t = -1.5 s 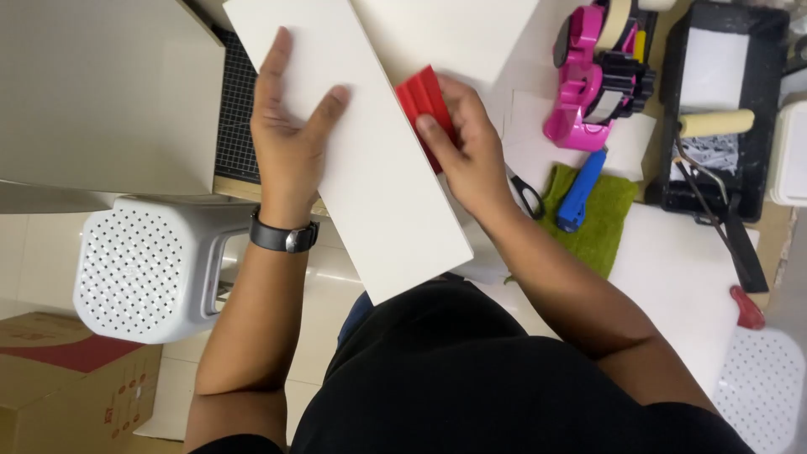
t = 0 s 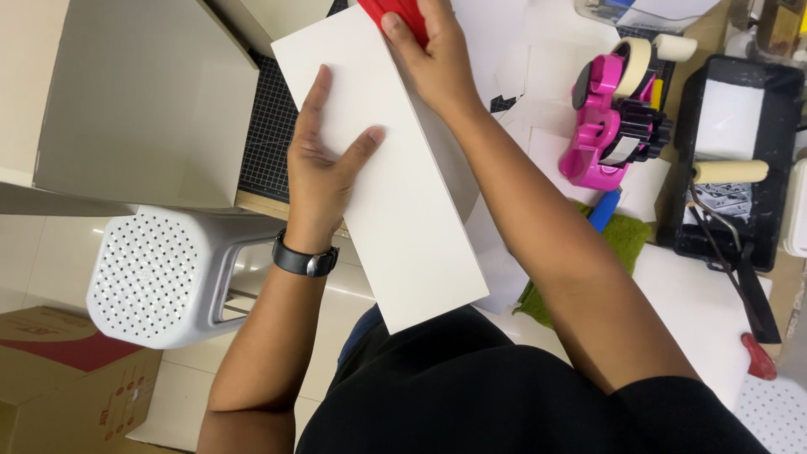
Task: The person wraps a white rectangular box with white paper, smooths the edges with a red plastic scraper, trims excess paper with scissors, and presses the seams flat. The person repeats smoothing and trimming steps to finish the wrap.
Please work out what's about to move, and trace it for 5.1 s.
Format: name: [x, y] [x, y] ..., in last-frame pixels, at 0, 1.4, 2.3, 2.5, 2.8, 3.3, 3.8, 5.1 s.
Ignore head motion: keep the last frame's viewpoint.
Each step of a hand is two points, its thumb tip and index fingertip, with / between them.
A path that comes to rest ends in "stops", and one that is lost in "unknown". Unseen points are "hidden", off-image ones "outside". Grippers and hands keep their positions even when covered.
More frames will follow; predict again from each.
red plastic scraper: [395, 15] [409, 50] [421, 94] [421, 68] [433, 105] [441, 110] [460, 174] [485, 231]
left hand: [377, 132]/[325, 74] [378, 130]/[325, 71] [372, 128]/[326, 74] [376, 128]/[329, 72] [373, 128]/[327, 76] [377, 126]/[331, 72] [374, 129]/[328, 79] [377, 128]/[341, 80]
right hand: [388, 14]/outside [409, 63]/[412, 12] [423, 109]/[418, 57] [418, 76]/[419, 30] [433, 119]/[432, 70] [441, 124]/[443, 70] [458, 192]/[453, 144] [484, 251]/[481, 209]

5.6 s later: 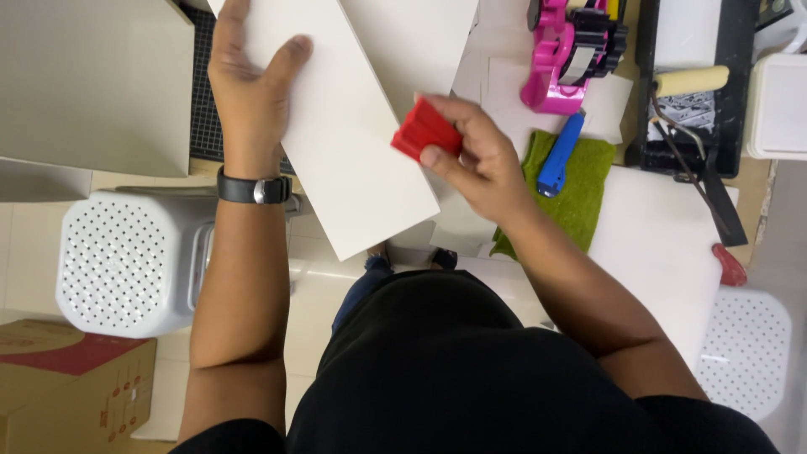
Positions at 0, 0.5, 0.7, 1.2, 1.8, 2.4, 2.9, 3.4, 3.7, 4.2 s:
red plastic scraper: [426, 134] [425, 45] [386, 46] [372, 42] [367, 44] [358, 58] [374, 97] [388, 115] [392, 120] [400, 131]
right hand: [424, 153]/[424, 105] [429, 50]/[420, 7] [398, 42]/[374, 14] [393, 32]/[360, 15] [395, 26]/[351, 18] [372, 21]/[347, 38] [396, 58]/[361, 76] [415, 79]/[375, 95] [416, 86]/[380, 102] [430, 94]/[386, 110]

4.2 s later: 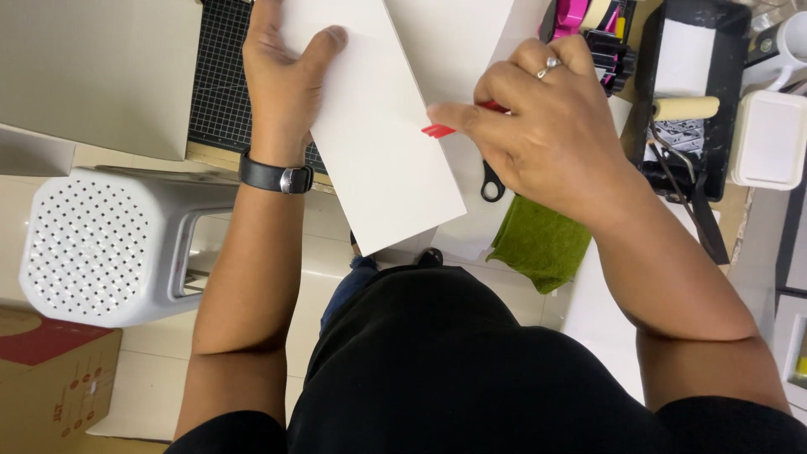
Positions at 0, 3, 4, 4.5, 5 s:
white box wrapped in white paper: [356, 86] [343, 74] stops
red plastic scraper: [441, 129] outside outside outside hidden
right hand: [475, 95]/[431, 107] outside outside outside unknown

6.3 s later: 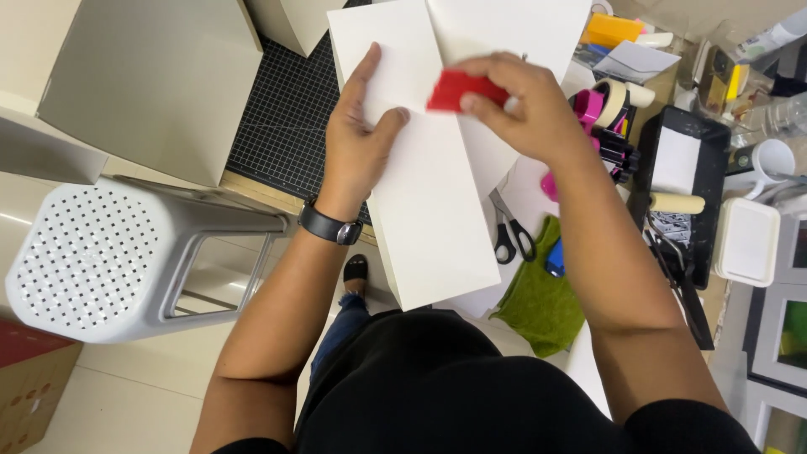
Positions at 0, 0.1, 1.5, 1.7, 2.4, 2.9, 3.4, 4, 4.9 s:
white box wrapped in white paper: [414, 149] [411, 149] [475, 171] [484, 155] [438, 148] [413, 133] [392, 85] [401, 71] [394, 73]
red plastic scraper: [464, 92] [446, 28] [588, 309] stops
black-handled scissors: [507, 227] [507, 227] hidden hidden hidden hidden [613, 297] [644, 307] [568, 346]
left hand: [401, 111]/[373, 48] [398, 112]/[371, 49] [505, 159]/[556, 68] [491, 171]/[509, 102] [444, 226]/[438, 207] [434, 188]/[444, 137] [437, 167]/[461, 93] [439, 161]/[474, 88] [436, 165]/[466, 79]
right hand: [465, 99]/[452, 70] [451, 31]/[449, 17] [594, 321]/[612, 305] [602, 313]/[621, 301] [554, 281]/[556, 279] [541, 287]/[536, 279] [590, 333]/[581, 316] [621, 396]/[616, 379] [582, 442]/[595, 421]

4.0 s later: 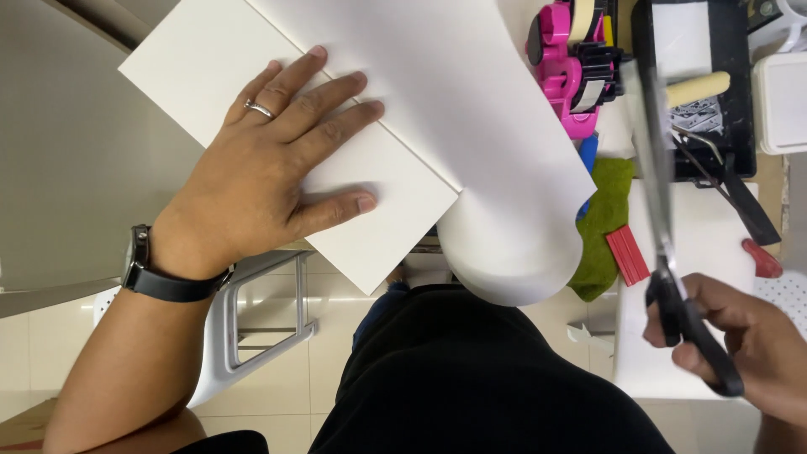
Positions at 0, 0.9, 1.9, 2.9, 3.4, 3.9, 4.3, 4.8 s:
white box wrapped in white paper: [290, 129] [284, 133] [275, 132] [270, 130] [290, 142] stops
black-handled scissors: [664, 252] [591, 314] [567, 291] [535, 259] [506, 244] [490, 232] [481, 233] [465, 219]
left hand: [372, 200]/[377, 109] [371, 203]/[364, 104] [368, 203]/[359, 103] [359, 197]/[327, 68] [292, 95]/outside stops
right hand: [667, 348]/[659, 328] [635, 410]/[644, 382] [609, 392]/[651, 370] [580, 350]/[626, 336] [554, 336]/[600, 322] [537, 325]/[594, 311] [523, 325]/[575, 317] [510, 310]/[569, 309]

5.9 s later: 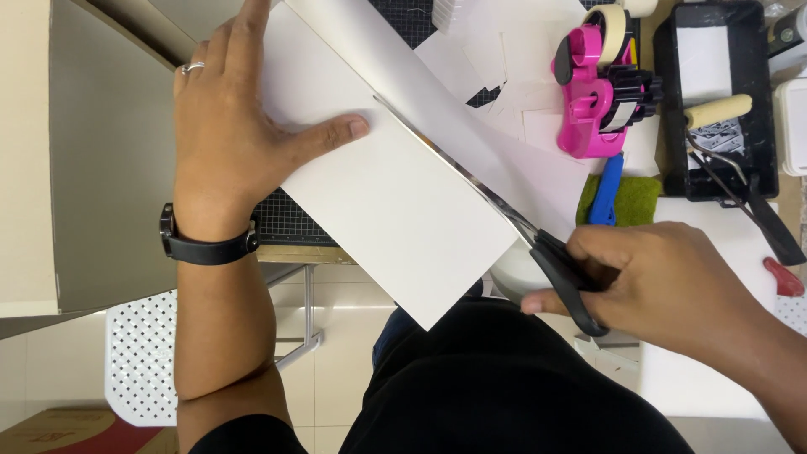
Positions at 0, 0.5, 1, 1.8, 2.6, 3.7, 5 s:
white box wrapped in white paper: [359, 164] [364, 164] [364, 164] [359, 184] [333, 232] [350, 245] [340, 252]
black-handled scissors: [511, 218] [506, 210] [495, 193] [491, 206] [479, 247] [488, 258] [457, 245]
left hand: [367, 125]/outside [369, 121]/outside [371, 123]/outside [366, 140]/[249, 4] [346, 196]/[222, 72] [340, 217]/[298, 93] [343, 221]/[206, 44]
right hand: [528, 314]/[595, 299] [515, 294]/[580, 300] [502, 282]/[572, 282] [537, 301]/[552, 278] [528, 345]/[538, 331] [520, 375]/[572, 339] [479, 345]/[549, 335]

